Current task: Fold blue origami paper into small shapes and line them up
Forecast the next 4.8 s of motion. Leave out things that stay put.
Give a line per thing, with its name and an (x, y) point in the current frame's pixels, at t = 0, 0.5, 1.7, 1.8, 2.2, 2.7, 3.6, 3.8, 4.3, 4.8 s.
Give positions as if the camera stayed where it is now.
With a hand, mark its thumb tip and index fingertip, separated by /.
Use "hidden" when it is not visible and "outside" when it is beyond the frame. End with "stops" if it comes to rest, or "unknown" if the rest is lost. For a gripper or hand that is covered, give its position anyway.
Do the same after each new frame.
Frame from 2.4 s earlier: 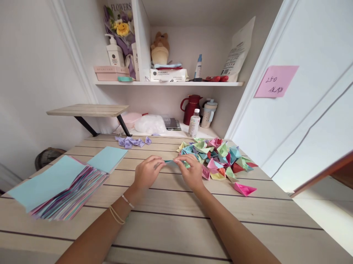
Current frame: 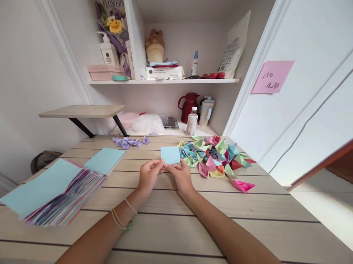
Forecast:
light blue origami paper: (170, 155) (168, 153) (167, 152) (174, 156) (170, 163) (170, 162) (162, 155) (161, 153) (167, 154) (164, 153)
left hand: (164, 163)/(164, 163) (165, 161)/(164, 162) (158, 159)/(158, 159) (158, 160)/(158, 160) (165, 172)/(164, 161) (165, 173)/(165, 165) (161, 166)/(162, 161) (162, 167)/(163, 164) (166, 167)/(158, 160) (164, 166)/(162, 164)
right hand: (168, 165)/(173, 160) (169, 162)/(178, 156) (169, 166)/(168, 155) (169, 167)/(167, 160) (172, 169)/(175, 152) (171, 170)/(174, 152) (169, 170)/(169, 163) (171, 168)/(172, 165) (175, 162)/(177, 157) (174, 162)/(180, 166)

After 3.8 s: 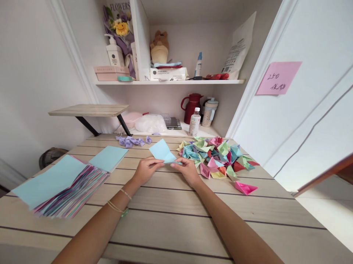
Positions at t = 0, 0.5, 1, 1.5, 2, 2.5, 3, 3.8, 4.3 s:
left hand: (163, 166)/(164, 164) (167, 166)/(160, 159) (165, 165)/(163, 163) (166, 165)/(158, 158) (167, 165)/(159, 158) (169, 167)/(167, 165) (169, 166)/(168, 166) (166, 162)/(165, 162) (165, 161)/(164, 161)
right hand: (172, 167)/(173, 165) (176, 161)/(179, 156) (175, 161)/(182, 165) (176, 161)/(181, 156) (175, 162)/(181, 157) (175, 163)/(180, 156) (175, 163)/(179, 157) (175, 161)/(181, 154) (180, 158)/(181, 157)

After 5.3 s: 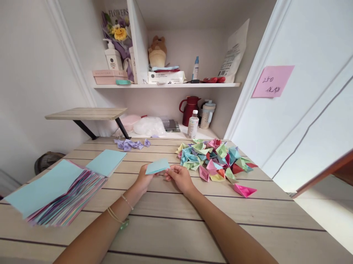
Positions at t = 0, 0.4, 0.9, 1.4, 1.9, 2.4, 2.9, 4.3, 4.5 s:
light blue origami paper: (158, 166) (159, 153) (160, 152) (167, 161) (169, 159) (171, 159) (169, 160) stops
left hand: (163, 168)/(162, 169) (155, 160)/(155, 163) (154, 160)/(157, 158) (161, 170)/(161, 161) (168, 176)/(166, 168) (169, 172)/(164, 167) (170, 171)/(165, 164) (169, 170)/(167, 168) (170, 171)/(168, 168)
right hand: (166, 170)/(166, 173) (166, 168)/(164, 173) (169, 170)/(177, 151) (172, 171)/(169, 166) (173, 166)/(177, 167) (173, 164)/(181, 156) (173, 164)/(180, 155) (173, 165)/(177, 161) (173, 165)/(180, 160)

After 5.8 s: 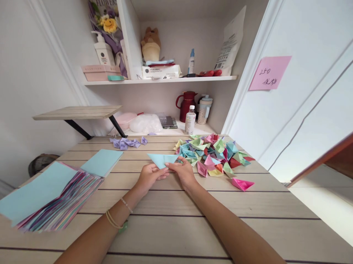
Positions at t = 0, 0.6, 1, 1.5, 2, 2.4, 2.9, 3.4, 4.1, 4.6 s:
light blue origami paper: (163, 160) (163, 160) (161, 160) (164, 163) (164, 165) (165, 165) (165, 167) (168, 175) (167, 179) (169, 178)
left hand: (167, 170)/(167, 167) (165, 168)/(165, 167) (157, 164)/(157, 168) (158, 165)/(159, 170) (158, 166)/(161, 169) (159, 166)/(160, 170) (158, 164)/(160, 170) (161, 166)/(164, 172) (163, 171)/(161, 175) (165, 168)/(163, 172)
right hand: (168, 164)/(176, 158) (189, 151)/(195, 146) (178, 155)/(175, 156) (170, 165)/(167, 166) (170, 163)/(167, 166) (170, 162)/(168, 168) (168, 171)/(165, 165) (171, 172)/(163, 170) (167, 172)/(165, 165) (168, 168)/(166, 169)

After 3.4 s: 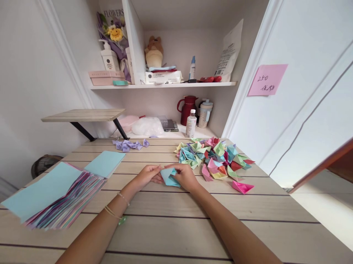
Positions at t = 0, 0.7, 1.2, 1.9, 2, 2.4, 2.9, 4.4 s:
light blue origami paper: (169, 177) (169, 181) (171, 180) (166, 172) (167, 172) (165, 170) (166, 173) (169, 172)
left hand: (163, 168)/(165, 174) (165, 172)/(163, 176) (166, 170)/(165, 174) (162, 168)/(161, 169) (161, 167)/(162, 165) (163, 175)/(165, 165) (161, 168)/(162, 170) (167, 170)/(169, 168)
right hand: (172, 174)/(165, 172) (169, 173)/(167, 168) (169, 170)/(168, 171) (172, 165)/(172, 163) (173, 165)/(171, 162) (170, 177)/(166, 168) (171, 168)/(170, 172) (170, 166)/(175, 169)

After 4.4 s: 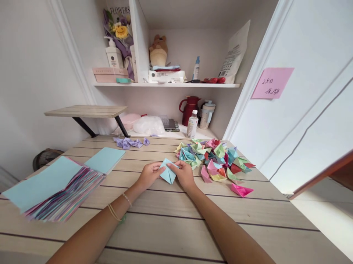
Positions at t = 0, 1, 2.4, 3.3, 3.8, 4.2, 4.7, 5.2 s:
left hand: (166, 169)/(168, 167) (166, 171)/(168, 167) (159, 166)/(161, 160) (169, 177)/(167, 166) (169, 177)/(169, 172) (170, 177)/(169, 172) (168, 173)/(168, 168) (166, 172)/(167, 171)
right hand: (169, 165)/(174, 169) (169, 166)/(174, 167) (170, 174)/(168, 167) (170, 167)/(175, 172) (171, 166)/(176, 171) (171, 166)/(176, 171) (170, 171)/(173, 162) (172, 168)/(171, 164)

